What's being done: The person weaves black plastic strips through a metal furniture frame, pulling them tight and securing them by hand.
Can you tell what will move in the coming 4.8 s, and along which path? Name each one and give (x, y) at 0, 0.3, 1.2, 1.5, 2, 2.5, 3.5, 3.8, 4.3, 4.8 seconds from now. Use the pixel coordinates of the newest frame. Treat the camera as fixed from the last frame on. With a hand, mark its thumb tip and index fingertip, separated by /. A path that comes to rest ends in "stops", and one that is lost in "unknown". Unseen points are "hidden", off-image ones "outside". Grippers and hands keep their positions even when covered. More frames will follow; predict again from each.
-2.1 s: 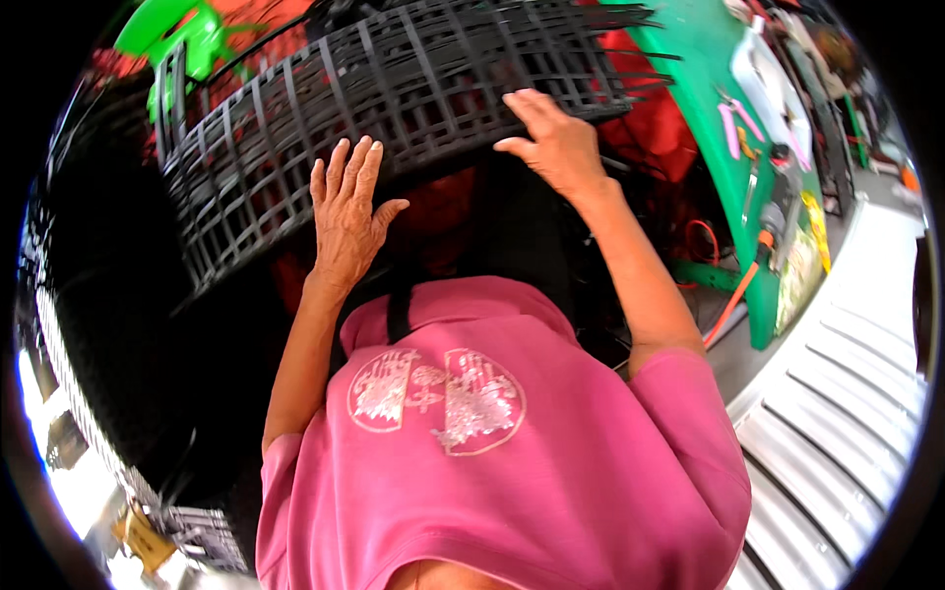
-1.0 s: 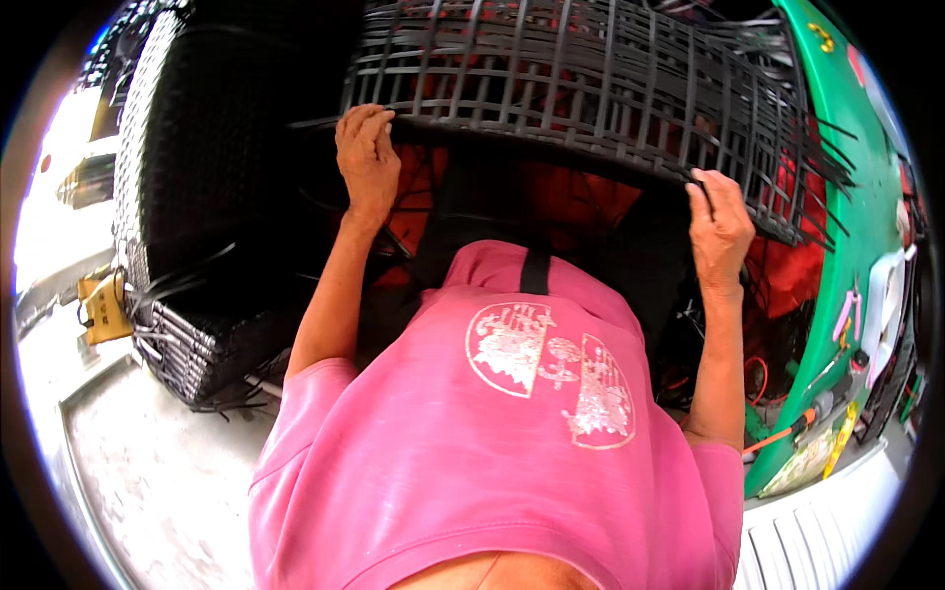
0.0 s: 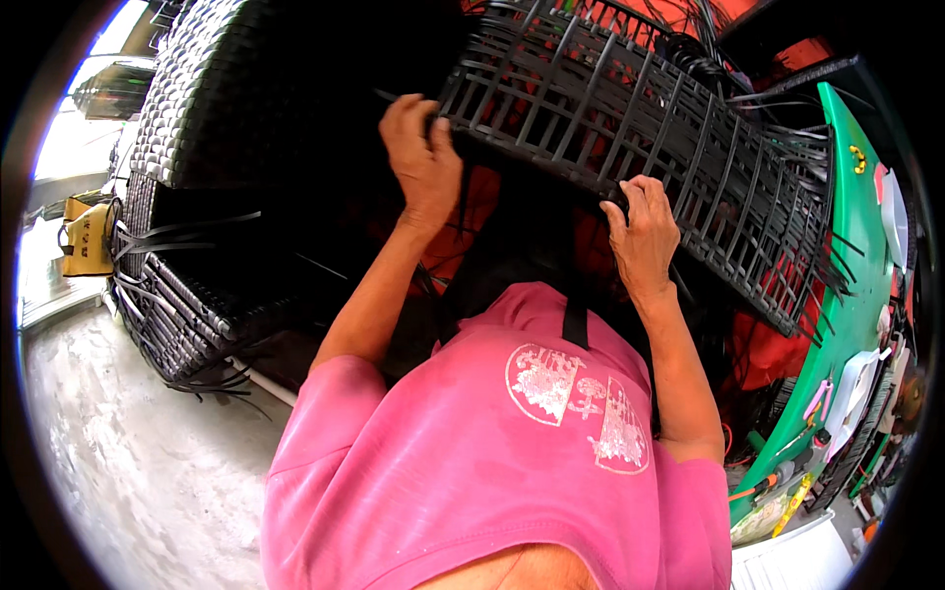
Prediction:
black plastic weaving strip: (393, 99) (411, 135) (379, 124) (422, 140) (517, 185) (644, 265) (801, 333) (807, 322) (797, 309) (817, 316)
left hand: (444, 122)/(433, 102) (413, 89)/(409, 97) (376, 99)/(378, 107) (447, 90)/(412, 57) (524, 127)/(537, 94) (652, 266)/(657, 255) (786, 307)/(793, 310) (786, 293)/(792, 286) (787, 290)/(789, 283) (792, 288)/(798, 299)
right hand: (610, 203)/(625, 185) (605, 204)/(621, 185) (598, 205)/(607, 186) (643, 219)/(673, 201) (685, 229)/(720, 210) (631, 287)/(624, 292) (800, 344)/(802, 336) (808, 333)/(807, 325) (797, 319)/(798, 309) (813, 325)/(816, 319)

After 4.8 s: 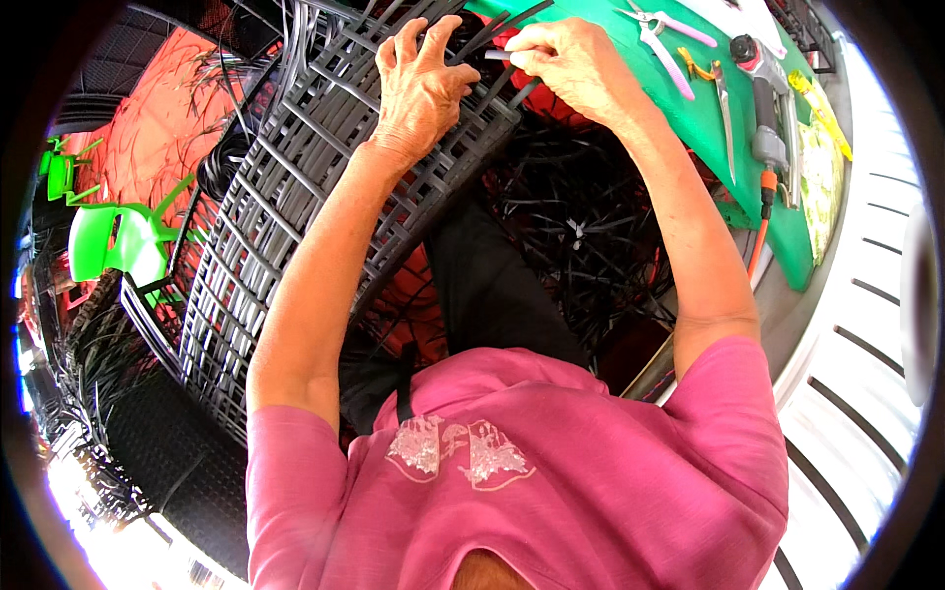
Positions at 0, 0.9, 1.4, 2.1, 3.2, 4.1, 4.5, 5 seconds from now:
black plastic weaving strip: (498, 56) (473, 82) (481, 84) (466, 76) (474, 69) (504, 84) (479, 73) (486, 73)
left hand: (461, 87)/(479, 78) (460, 91)/(458, 81) (471, 94)/(462, 82) (461, 93)/(452, 83) (476, 87)/(466, 83) (474, 81)/(460, 77) stops
right hand: (521, 59)/(515, 48) (488, 81)/(491, 79) (483, 78)/(483, 73) (475, 69)/(476, 67) (452, 54)/(475, 66) (501, 66)/(491, 62) (482, 65)/(485, 73) (493, 66)/(489, 67)

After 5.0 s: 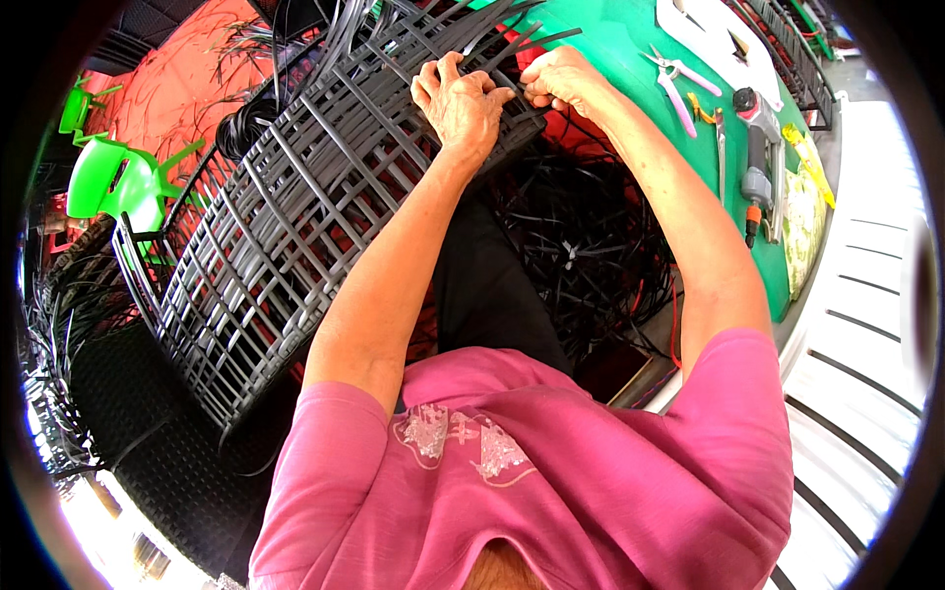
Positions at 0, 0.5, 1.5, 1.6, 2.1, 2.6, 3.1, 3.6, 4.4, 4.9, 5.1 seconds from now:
black plastic weaving strip: (518, 88) (510, 89) (505, 88) (502, 87) (493, 62) (485, 55) (483, 101) (452, 117) (438, 123) (422, 159) (405, 156)
left hand: (509, 93)/(491, 88) (506, 94)/(496, 88) (500, 96)/(492, 89) (498, 97)/(490, 90) (493, 85)/(483, 81) (461, 104)/(452, 97) (471, 119)/(468, 106) (446, 122)/(440, 117) (435, 136)/(430, 130) (398, 183)/(397, 173) (402, 179)/(401, 167)
right hand: (525, 84)/(521, 84) (523, 88)/(521, 90) (513, 87)/(511, 89) (510, 89)/(506, 86) (505, 70)/(504, 60) (502, 60)/(494, 55) (499, 92)/(506, 94) (456, 120)/(450, 120) (453, 120)/(445, 111) (434, 155)/(440, 149) (418, 155)/(419, 151)

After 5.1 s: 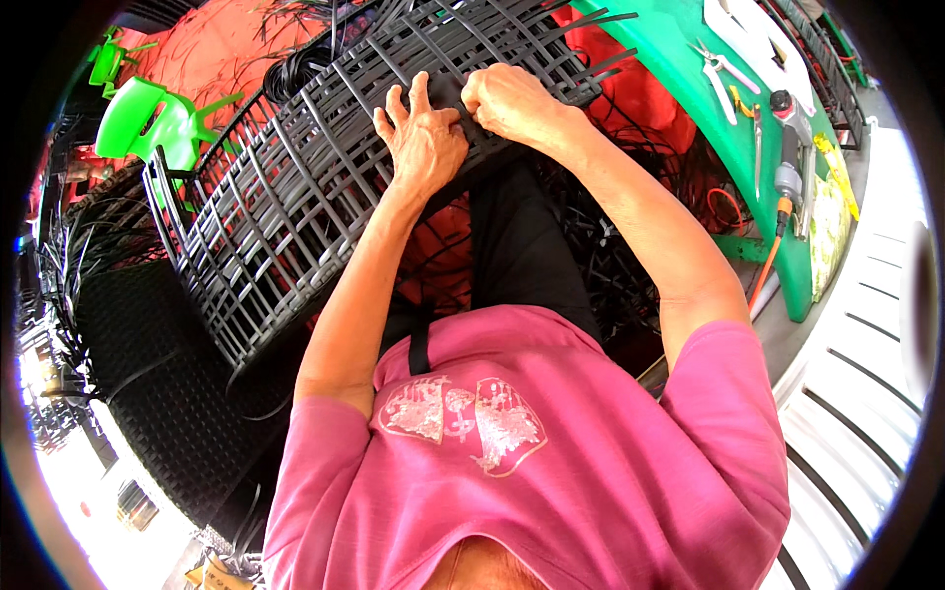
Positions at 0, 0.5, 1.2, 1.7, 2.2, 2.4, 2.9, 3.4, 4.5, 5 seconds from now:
black plastic weaving strip: (462, 106) (434, 122) (405, 133) (392, 167) (362, 185) (362, 189) (359, 197) (350, 199) (336, 226) (312, 227)
left hand: (457, 128)/(456, 118) (425, 126)/(424, 121) (405, 146)/(404, 142) (385, 185)/(385, 168) (345, 197)/(347, 194) (342, 206)/(341, 195) (358, 214)/(345, 203) (353, 207)/(345, 189) (314, 241)/(310, 227) (318, 237)/(312, 231)
right hand: (477, 105)/(477, 103) (441, 127)/(434, 124) (418, 140)/(409, 129) (408, 156)/(406, 153) (371, 182)/(372, 181) (374, 176)/(376, 171) (374, 190)/(376, 187) (357, 190)/(366, 170) (351, 209)/(351, 203) (317, 221)/(309, 214)

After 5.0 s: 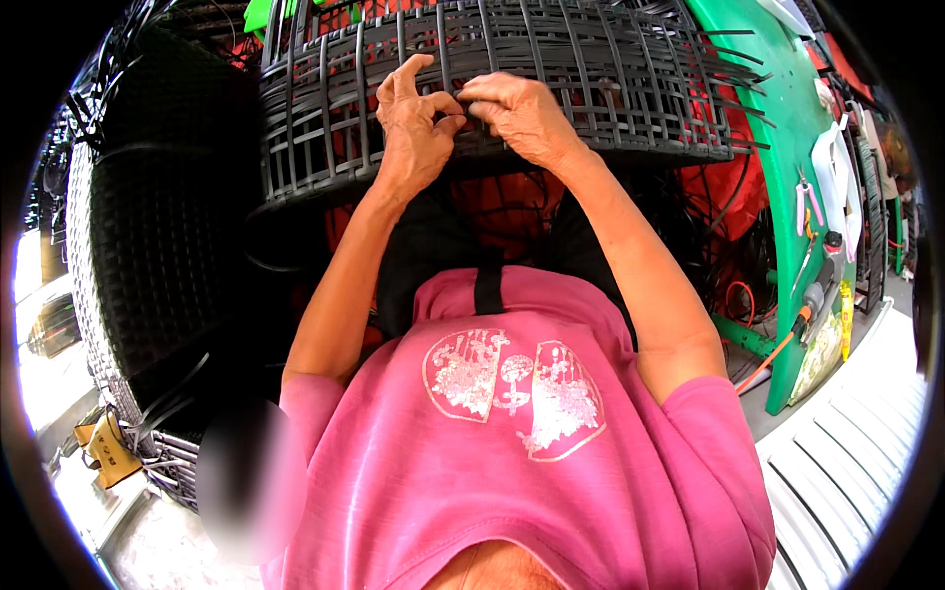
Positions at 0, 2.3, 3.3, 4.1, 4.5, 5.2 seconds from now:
black plastic weaving strip: (462, 106) (360, 142) (367, 135) (332, 135) (331, 147) (288, 157)
left hand: (458, 120)/(458, 110) (338, 154)/(343, 140) (356, 148)/(358, 132) (293, 172)/(293, 155) (312, 165)/(316, 147) (272, 164)/(274, 158)
right hand: (478, 103)/(469, 94) (374, 132)/(375, 133) (378, 131)/(375, 128) (344, 138)/(348, 140) (333, 141)/(337, 141) (296, 155)/(295, 152)

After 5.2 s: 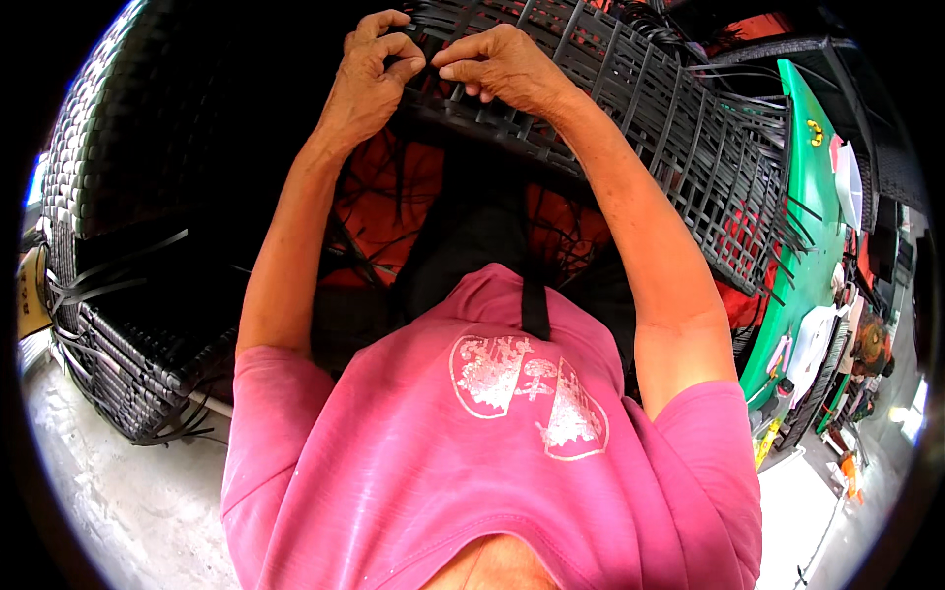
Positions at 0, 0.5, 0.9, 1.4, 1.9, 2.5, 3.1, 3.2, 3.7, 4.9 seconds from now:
black plastic weaving strip: (430, 65) (429, 62) (427, 71) (380, 43) (351, 127) (218, 33) (376, 65) (358, 79) (348, 87) (316, 72)
left hand: (409, 60)/(415, 55) (392, 66)/(406, 55) (403, 84)/(420, 61) (330, 44)/(329, 29) (350, 53)/(360, 66) unknown
right hand: (441, 69)/(436, 65) (452, 68)/(452, 63) (441, 69)/(439, 69) (465, 88)/(464, 71) (466, 93)/(461, 76) (461, 95)/(464, 70) (489, 126)/(502, 97) (496, 134)/(515, 98) (516, 127)/(532, 100) (508, 124)/(523, 104)

